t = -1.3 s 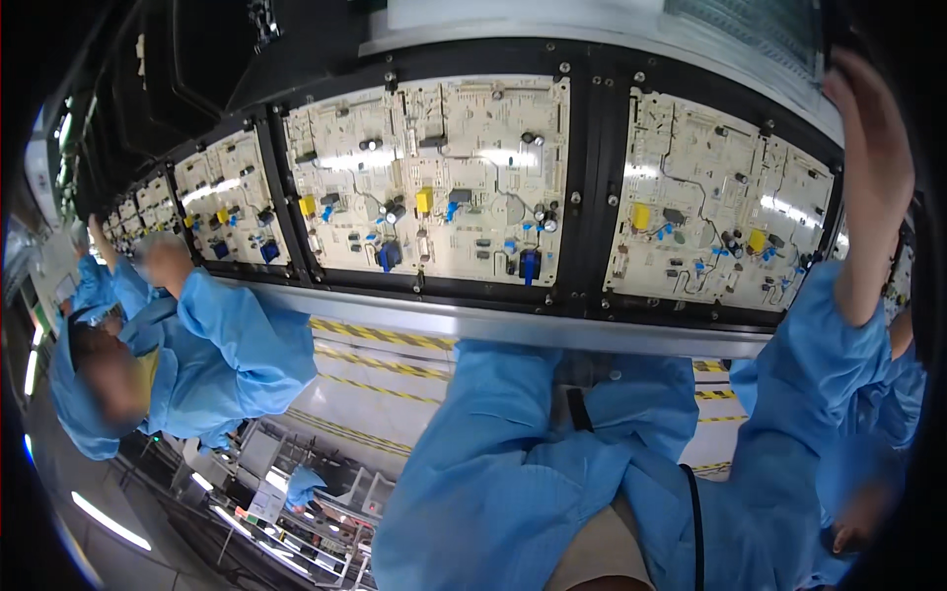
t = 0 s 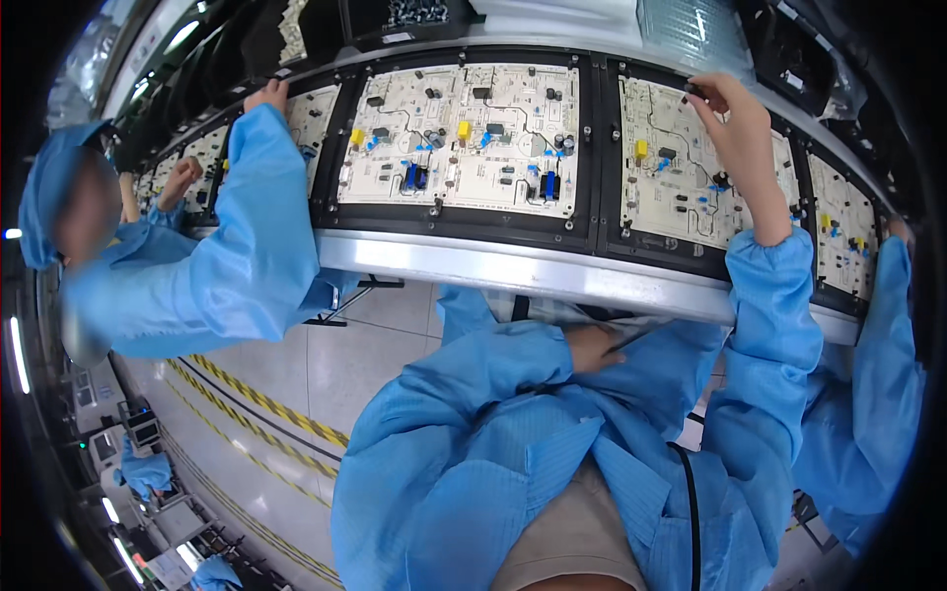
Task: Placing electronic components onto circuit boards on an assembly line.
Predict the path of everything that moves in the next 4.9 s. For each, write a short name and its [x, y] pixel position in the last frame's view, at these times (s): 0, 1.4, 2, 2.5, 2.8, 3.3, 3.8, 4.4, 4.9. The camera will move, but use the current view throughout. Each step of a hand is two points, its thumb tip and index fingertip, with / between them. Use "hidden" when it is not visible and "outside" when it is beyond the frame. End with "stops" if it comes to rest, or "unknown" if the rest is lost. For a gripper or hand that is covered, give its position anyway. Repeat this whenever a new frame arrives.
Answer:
black rectangular chip: [691, 89] [650, 111] [640, 114] stops
small black capacitor: hidden hidden [613, 72] [654, 127] [669, 192] [682, 233] [675, 224] [671, 221] [665, 213]
black rectangular chip: hidden hidden hidden outside [699, 4] [759, 82] hidden hidden hidden
left hand: [618, 359]/[620, 334] outside [611, 71]/[614, 54] [654, 135]/[658, 117] [686, 206]/[686, 184] [689, 250]/[688, 227] [685, 239]/[683, 219] [681, 235]/[683, 218] [674, 231]/[684, 210]
right hand: [692, 98]/[694, 81] [652, 113]/[649, 107] [663, 43]/[666, 31] outside outside [762, 90]/[767, 77] [769, 93]/[770, 78] [760, 95]/[757, 77] [763, 98]/[760, 84]

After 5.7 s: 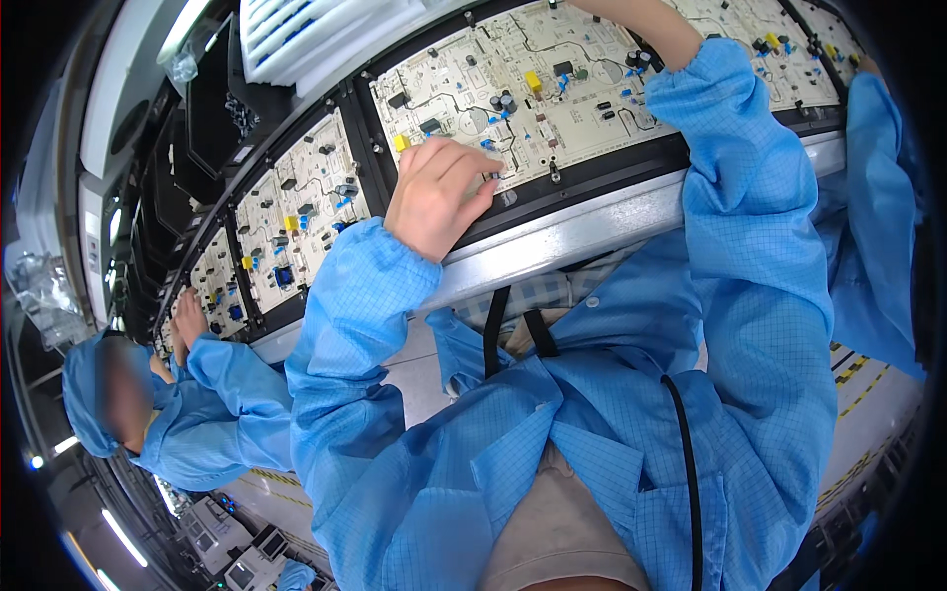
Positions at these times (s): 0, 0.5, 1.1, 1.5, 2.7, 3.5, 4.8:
black rectangular chip: hidden hidden outside [526, 35] [515, 43] stops
left hand: [490, 186]/[499, 170] [478, 178]/[489, 161] [486, 179]/[497, 168] [492, 184]/[501, 172] [236, 100]/[235, 105] [272, 75]/[267, 77] [286, 73]/[286, 59]
right hand: outside outside outside [537, 31]/[526, 22] outside outside [474, 85]/[442, 73]

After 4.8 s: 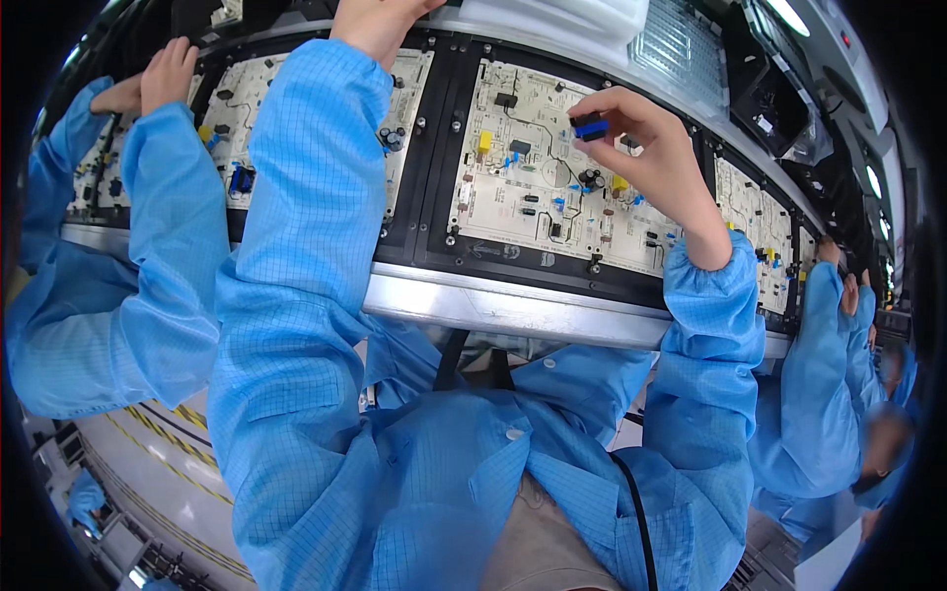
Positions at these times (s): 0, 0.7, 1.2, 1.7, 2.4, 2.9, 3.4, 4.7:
blue and black transformer: [590, 127] [570, 154] [578, 164] [582, 210] [574, 220] stops
left hand: outside outside outside outside outside [573, 22]/[575, 5] [587, 47]/[588, 32] [634, 261]/[651, 248]
right hand: [588, 149]/[576, 119] [580, 168]/[568, 134] [594, 182]/[581, 145] [595, 230]/[585, 192] [583, 235]/[579, 199] [583, 235]/[578, 202] [583, 236]/[583, 203] [707, 55]/[710, 50]

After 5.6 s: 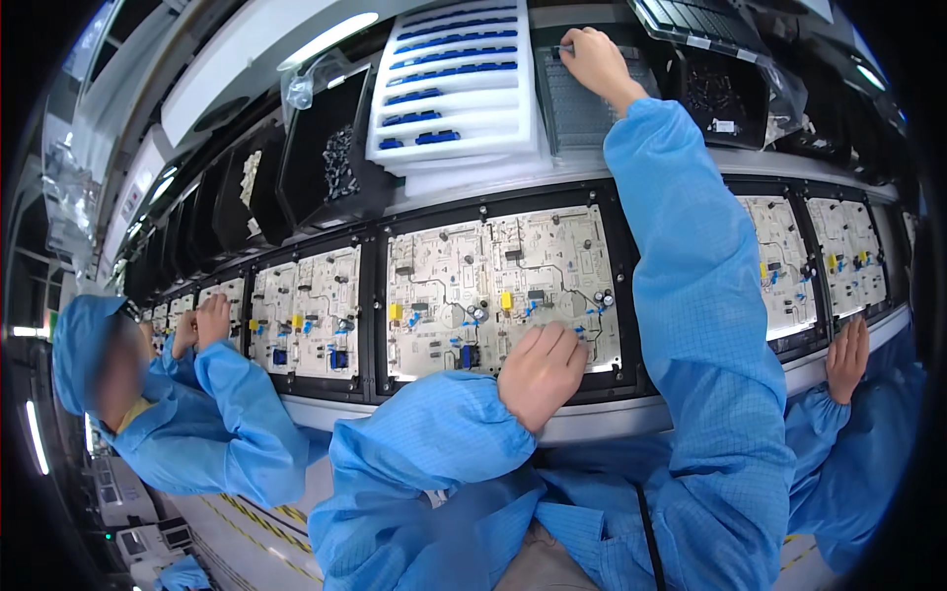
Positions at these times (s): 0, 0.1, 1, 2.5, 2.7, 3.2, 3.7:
blue and black transformer: hidden hidden hidden [538, 339] [559, 341] [587, 342] [587, 337]
left hand: [575, 364]/[579, 351] [576, 366]/[580, 354] [456, 102]/[455, 94] [546, 365]/[551, 316] [564, 367]/[566, 324] [586, 358]/[583, 327] [583, 355]/[583, 327]
right hand: [566, 45]/[568, 40] [578, 31]/[584, 28] [714, 89]/[713, 81] [575, 61]/[579, 55] [624, 78]/[626, 73] [618, 77]/[616, 62] [614, 75]/[616, 59]

